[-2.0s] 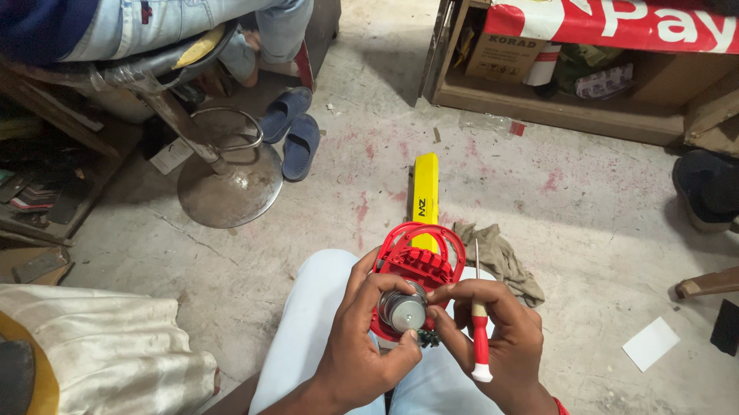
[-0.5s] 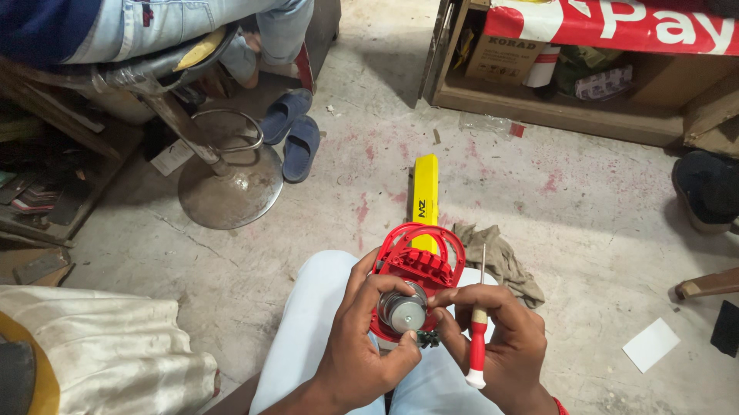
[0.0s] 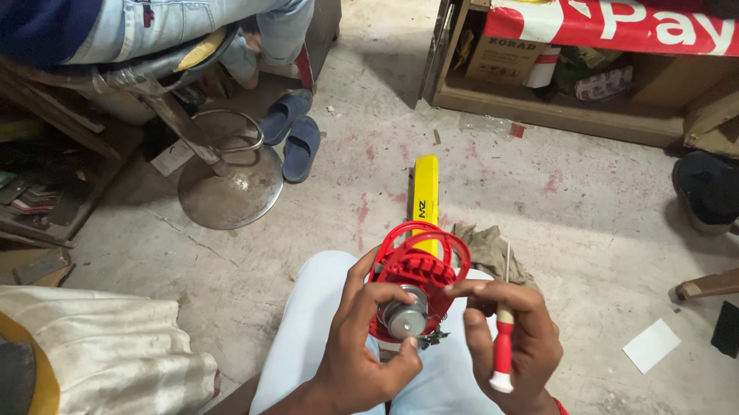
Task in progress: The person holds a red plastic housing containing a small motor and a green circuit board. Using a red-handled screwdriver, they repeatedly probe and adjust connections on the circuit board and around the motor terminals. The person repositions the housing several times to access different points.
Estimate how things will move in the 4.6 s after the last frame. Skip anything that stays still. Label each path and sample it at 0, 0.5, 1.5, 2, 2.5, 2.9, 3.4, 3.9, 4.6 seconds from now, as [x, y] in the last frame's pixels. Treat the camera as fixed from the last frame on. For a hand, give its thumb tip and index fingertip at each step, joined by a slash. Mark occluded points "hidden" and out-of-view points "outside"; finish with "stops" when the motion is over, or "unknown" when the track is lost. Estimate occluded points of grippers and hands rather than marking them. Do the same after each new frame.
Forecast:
red plastic housing with silver motor: [413, 290] [418, 298] [419, 297] [420, 296] [420, 295] [420, 295] [382, 260] stops
red-handled screwdriver: [505, 334] [504, 352] [492, 345] [495, 349] [499, 348] [497, 348] [507, 299] [480, 304] [475, 304]
small green circuit board: [432, 338] hidden hidden hidden hidden hidden [412, 301] [407, 292] [407, 287]
left hand: [408, 345]/[406, 294] [414, 349]/[390, 312] [416, 350]/[397, 313] [417, 351]/[400, 310] [418, 351]/[399, 310] [417, 348]/[400, 308] [383, 293]/[372, 260] [378, 283]/[369, 257] [375, 274]/[371, 253]
right hand: [474, 307]/[484, 291] [430, 339]/[467, 335] [434, 322]/[461, 322] [436, 326]/[462, 321] [440, 328]/[465, 324] [443, 327]/[464, 325] [462, 284]/[471, 272] [424, 312]/[444, 283] [425, 311]/[441, 281]

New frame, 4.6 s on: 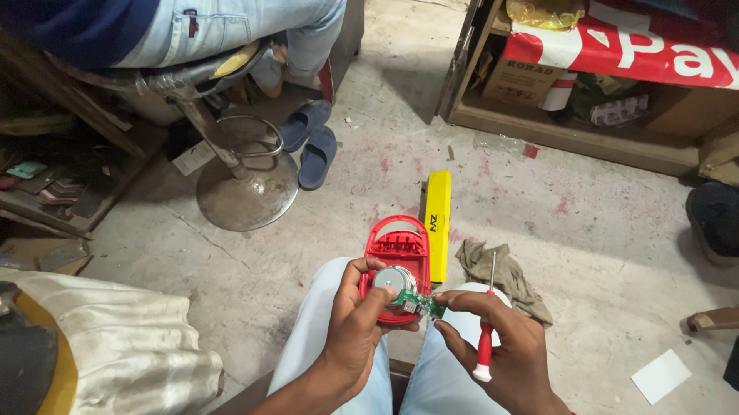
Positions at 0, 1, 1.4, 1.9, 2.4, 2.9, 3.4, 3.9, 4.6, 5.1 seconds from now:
red plastic housing with silver motor: [396, 271] [409, 279] [418, 287] [423, 293] [413, 284] [407, 275] [402, 275] [399, 274] [406, 275] [398, 270]
red-handled screwdriver: [487, 326] [525, 302] [525, 304] [524, 314] [526, 308] [516, 304] [501, 312] [508, 310] [512, 307] [486, 302]
small green circuit board: [420, 303] [461, 275] [458, 281] [454, 291] [456, 285] [455, 287] [452, 291] [457, 289] [461, 290] [458, 284]
thin LED ring: hidden [440, 338] [457, 342] [456, 342] [453, 323] [441, 333] [436, 344] [435, 324] [444, 317] [435, 313]
left hand: [389, 289]/[385, 267] [405, 302]/[389, 249] [413, 320]/[394, 247] [415, 331]/[403, 254] [408, 312]/[391, 247] [402, 302]/[382, 244] [401, 301]/[383, 245] [398, 301]/[383, 243] [404, 304]/[393, 249] [393, 297]/[388, 247]
right hand: [437, 329]/[454, 301] [484, 286]/[491, 276] [482, 288]/[491, 278] [478, 297]/[491, 289] [481, 291]/[492, 282] [473, 294]/[483, 282] [461, 303]/[465, 291] [464, 302]/[473, 288] [470, 297]/[479, 284] [450, 303]/[459, 283]

